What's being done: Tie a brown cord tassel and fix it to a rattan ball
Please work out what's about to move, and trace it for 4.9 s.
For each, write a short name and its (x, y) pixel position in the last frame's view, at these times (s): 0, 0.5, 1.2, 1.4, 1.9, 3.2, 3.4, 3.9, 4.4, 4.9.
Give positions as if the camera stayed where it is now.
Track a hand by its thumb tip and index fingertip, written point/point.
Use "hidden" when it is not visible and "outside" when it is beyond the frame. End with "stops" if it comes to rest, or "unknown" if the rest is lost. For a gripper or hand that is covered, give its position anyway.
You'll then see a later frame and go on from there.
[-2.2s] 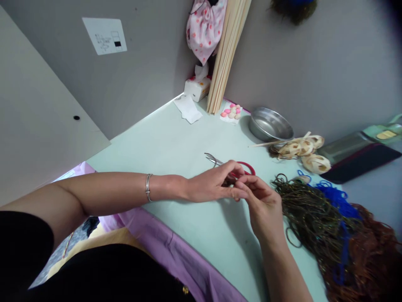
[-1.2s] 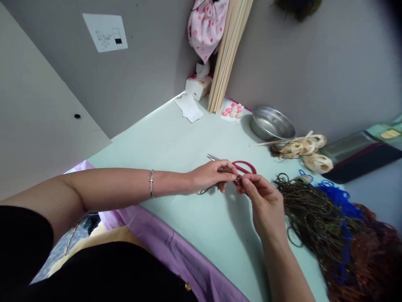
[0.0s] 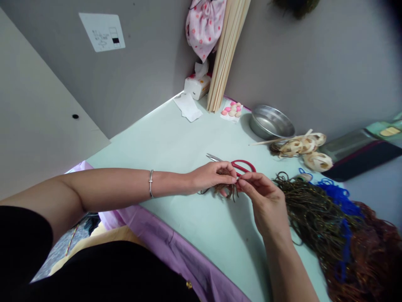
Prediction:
left hand: (240, 180)/(236, 179) (242, 173)/(237, 175) (239, 177)/(234, 179) (239, 177)/(235, 180) (236, 179)/(234, 179) (237, 176)/(234, 177) (240, 172)/(236, 172) (238, 182)/(236, 179) (240, 177)/(236, 177) (241, 177)/(235, 177)
right hand: (239, 181)/(242, 176) (238, 182)/(241, 176) (244, 176)/(239, 180) (239, 179)/(238, 180) (235, 181)/(235, 180) (236, 182)/(238, 185) (234, 183)/(236, 185) (247, 175)/(241, 179) (240, 179)/(241, 178) (240, 178)/(239, 183)

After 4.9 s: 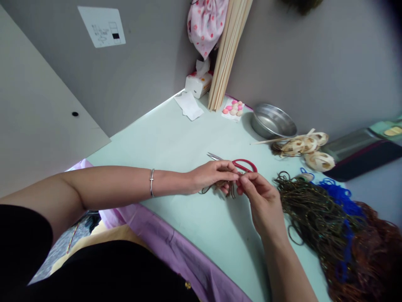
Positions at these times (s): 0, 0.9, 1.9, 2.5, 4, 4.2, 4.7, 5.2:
right hand: (242, 178)/(240, 182) (240, 180)/(244, 175) (254, 174)/(251, 171) (238, 180)/(237, 182) (252, 174)/(239, 182) (236, 179)/(235, 190) (244, 180)/(245, 178) (242, 182)/(231, 175)

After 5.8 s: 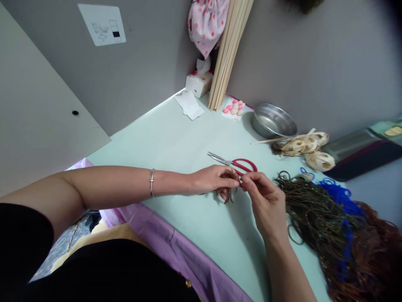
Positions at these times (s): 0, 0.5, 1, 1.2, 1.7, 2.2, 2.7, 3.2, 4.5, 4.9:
brown cord tassel: (226, 186) (226, 181) (227, 181) (227, 182) (226, 179) (224, 176) (226, 181) (226, 181) (226, 183) (225, 179)
left hand: (241, 184)/(238, 183) (242, 174)/(235, 174) (239, 176)/(236, 176) (239, 179)/(237, 178) (243, 175)/(237, 176) (239, 171)/(236, 168) (242, 177)/(237, 175) (245, 176)/(238, 174) (248, 181)/(237, 179) (241, 176)/(238, 174)
right hand: (243, 177)/(241, 181) (244, 177)/(243, 180) (240, 177)/(239, 180) (237, 179)/(238, 181) (237, 180)/(239, 185) (240, 178)/(241, 180) (238, 179)/(241, 183) (239, 178)/(238, 180) (256, 173)/(256, 165) (240, 179)/(241, 180)

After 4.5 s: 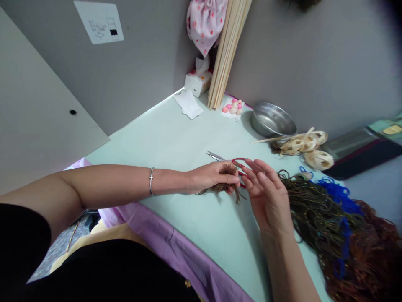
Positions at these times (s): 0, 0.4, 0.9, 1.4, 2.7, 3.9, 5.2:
brown cord tassel: (225, 182) (224, 178) (221, 173) (223, 179) (225, 178) (225, 174) (225, 178)
left hand: (247, 180)/(236, 178) (241, 175)/(237, 173) (237, 168)/(233, 169) (238, 176)/(235, 176) (238, 175)/(235, 176) (245, 170)/(237, 171) (236, 177)/(235, 176)
right hand: (255, 172)/(255, 164) (239, 178)/(240, 179) (235, 178)/(232, 181) (237, 179)/(237, 176) (238, 177)/(238, 179) (234, 180)/(236, 177) (236, 179)/(237, 181)

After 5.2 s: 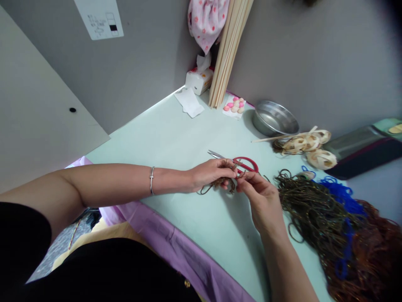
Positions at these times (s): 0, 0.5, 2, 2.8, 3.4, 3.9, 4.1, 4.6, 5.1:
right hand: (238, 179)/(239, 180) (237, 179)/(237, 180) (240, 177)/(239, 179) (244, 175)/(241, 179) (238, 178)/(240, 179) (240, 177)/(240, 177) (239, 177)/(242, 174) (244, 175)/(244, 172) (238, 177)/(240, 180)

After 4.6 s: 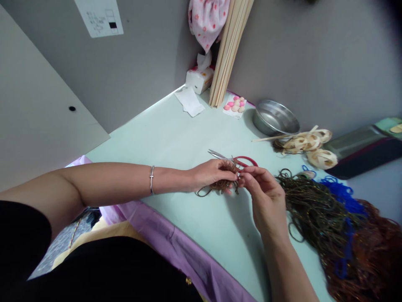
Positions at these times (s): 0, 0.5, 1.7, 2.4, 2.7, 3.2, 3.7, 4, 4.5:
brown cord tassel: (225, 179) (226, 180) (225, 171) (226, 175) (227, 175) (227, 177) (224, 175) (225, 174) (225, 170)
left hand: (240, 178)/(239, 177) (239, 178)/(237, 176) (243, 173)/(237, 171) (242, 176)/(237, 173) (243, 175)/(239, 175) (244, 174)/(239, 176) (241, 176)/(237, 174) (245, 174)/(239, 172) (244, 169)/(238, 169)
right hand: (245, 174)/(244, 171) (239, 177)/(240, 179) (243, 175)/(245, 179) (239, 175)/(239, 177) (243, 175)/(242, 179) (242, 175)/(240, 179) (238, 177)/(243, 174) stops

